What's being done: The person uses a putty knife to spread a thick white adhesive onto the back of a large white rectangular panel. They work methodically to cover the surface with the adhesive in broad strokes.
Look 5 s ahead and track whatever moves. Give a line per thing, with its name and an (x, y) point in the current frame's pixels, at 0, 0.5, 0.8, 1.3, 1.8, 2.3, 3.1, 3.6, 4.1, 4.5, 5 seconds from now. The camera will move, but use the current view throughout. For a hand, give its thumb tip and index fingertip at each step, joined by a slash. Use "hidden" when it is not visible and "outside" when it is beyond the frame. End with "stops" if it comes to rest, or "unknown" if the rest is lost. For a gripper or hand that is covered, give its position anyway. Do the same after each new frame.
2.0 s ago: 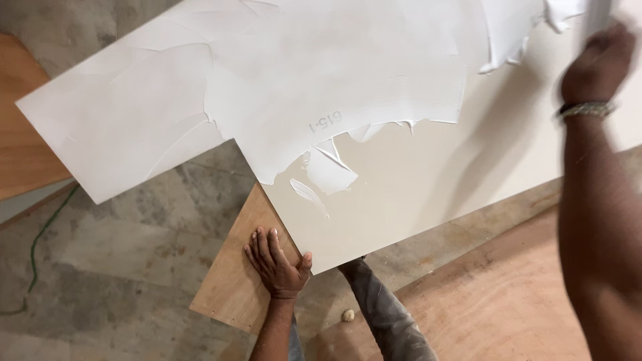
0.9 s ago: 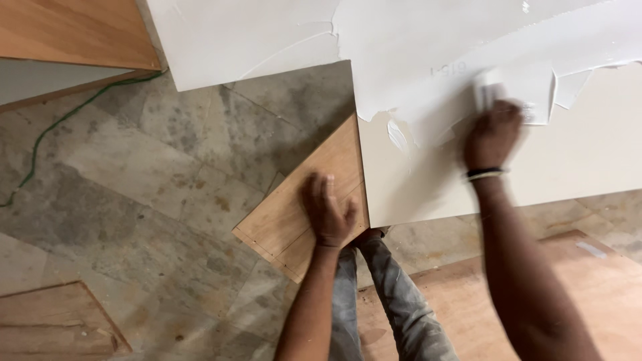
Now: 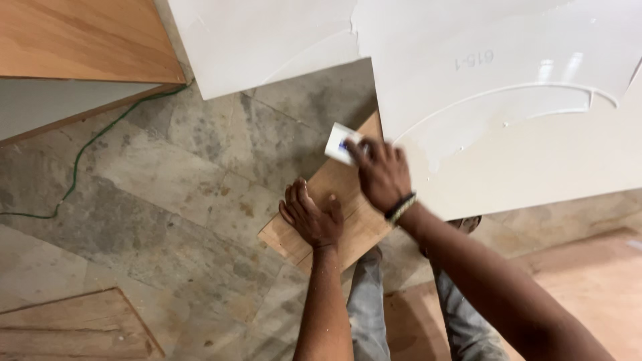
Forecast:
white putty knife with blue logo: (347, 146) (600, 42) (368, 192) (573, 140) (484, 167) (403, 192) (463, 213) (397, 232) (395, 212) (416, 231) (442, 254)
left hand: (333, 193)/(302, 180) (330, 191)/(298, 178) (331, 191)/(301, 179) (333, 196)/(302, 186) (332, 193)/(298, 201) (330, 193)/(298, 198) stops
right hand: (376, 164)/(359, 145) (600, 67)/(596, 48) (393, 195)/(374, 180) (582, 156)/(572, 137) outside (425, 208)/(407, 187) (472, 217)/(464, 210) (425, 244)/(400, 227) (425, 224)/(399, 206) (591, 78)/(588, 93) (477, 255)/(445, 247)

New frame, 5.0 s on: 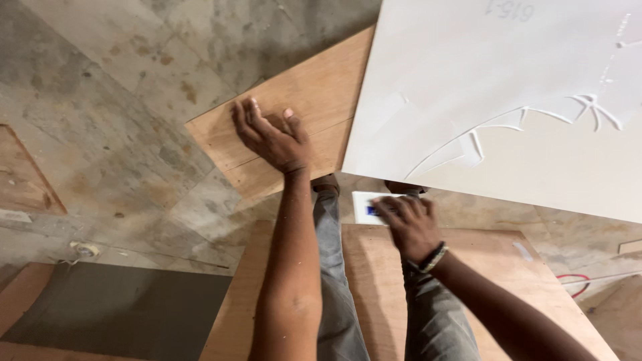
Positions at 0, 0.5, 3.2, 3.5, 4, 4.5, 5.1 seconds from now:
white putty knife with blue logo: (372, 208) outside outside (389, 199) outside (462, 107) outside
left hand: (285, 108)/(248, 98) (283, 105)/(246, 97) (297, 114)/(254, 102) (297, 116)/(257, 102) (295, 128)/(259, 115) (374, 234)/(355, 225) (415, 215)/(405, 209)
right hand: (401, 219)/(377, 203) outside (636, 14)/outside (419, 209)/(388, 197) outside (476, 139)/(474, 102) outside

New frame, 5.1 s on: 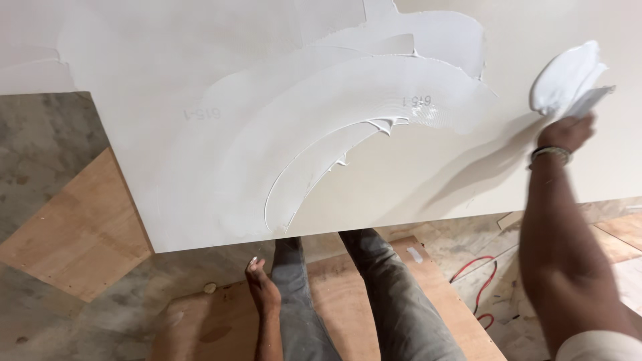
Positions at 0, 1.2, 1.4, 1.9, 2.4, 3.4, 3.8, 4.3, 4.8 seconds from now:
white putty knife with blue logo: (590, 102) (334, 254) (515, 131) outside (296, 268) (285, 262) (280, 260) (446, 87) (242, 149)
left hand: (254, 265)/(258, 257) (252, 294)/(266, 284) (285, 274)/(287, 264) (324, 273)/(327, 262) (348, 290)/(354, 279) (342, 281)/(348, 271) (350, 282)/(356, 269) (345, 277)/(353, 265) (299, 261)/(307, 232)
right hand: (585, 115)/(606, 102) (353, 252)/(338, 248) (508, 151)/(502, 149) (419, 31)/outside (311, 257)/(293, 260) (296, 18)/outside (289, 248)/(269, 257) (458, 98)/(442, 91) (277, 146)/(258, 140)

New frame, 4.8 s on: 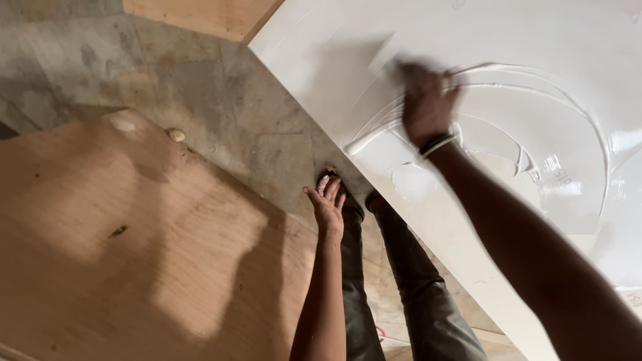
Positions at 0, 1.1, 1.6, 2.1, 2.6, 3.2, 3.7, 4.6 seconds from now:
white putty knife with blue logo: (391, 62) (590, 86) (377, 232) (564, 225) (473, 34) (521, 75) (561, 112) (599, 91)
left hand: (304, 194)/(327, 180) (367, 219)/(389, 212) (319, 253)/(338, 244) (342, 250)/(361, 242) (339, 232)/(362, 226) (322, 240)/(345, 233) (317, 234)/(340, 228) (305, 233)/(328, 226)
right hand: (418, 91)/(412, 71) (578, 110)/(592, 90) (397, 235)/(378, 224) (554, 235)/(553, 225) (465, 69)/(480, 39) (502, 110)/(514, 83) (546, 121)/(568, 106) (568, 120)/(577, 106)

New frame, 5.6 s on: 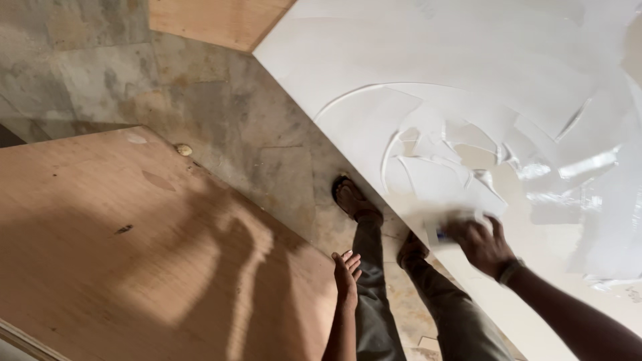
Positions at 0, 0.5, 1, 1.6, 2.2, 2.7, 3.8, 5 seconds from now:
white putty knife with blue logo: (441, 231) (603, 153) (325, 178) (560, 240) (420, 99) (431, 247) (611, 235) (627, 282)
left hand: (333, 253)/(351, 249) (365, 255)/(381, 253) (330, 261)/(349, 255) (361, 271)/(377, 266) (352, 275)/(369, 269) (353, 283)/(369, 275) (370, 287)/(384, 280) (380, 289)/(393, 282)
right hand: (466, 233)/(450, 220) (593, 161)/(607, 153) (343, 182)/(322, 168) (561, 258)/(557, 242) (427, 127)/(421, 101) (447, 253)/(434, 233) (602, 238)/(612, 224) (607, 294)/(610, 282)

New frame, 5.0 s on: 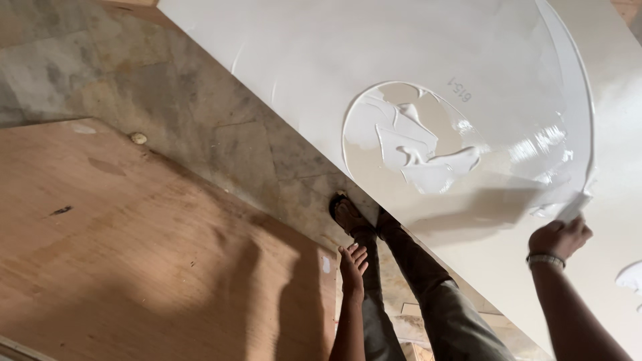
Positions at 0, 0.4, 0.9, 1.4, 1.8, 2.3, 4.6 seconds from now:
white putty knife with blue logo: (574, 209) (480, 85) (389, 220) (571, 220) (427, 103) (417, 216) (446, 116)
left hand: (340, 250)/(357, 245) (336, 248)/(355, 242) (331, 263)/(349, 254) (360, 264)/(374, 259) (361, 269)/(377, 260) (354, 281)/(370, 272) (355, 210)/(374, 199)
right hand: (556, 224)/(559, 213) (477, 107)/(485, 92) (409, 219)/(391, 210) (550, 230)/(554, 223) (433, 134)/(432, 113) (432, 219)/(415, 210) (476, 120)/(470, 113)

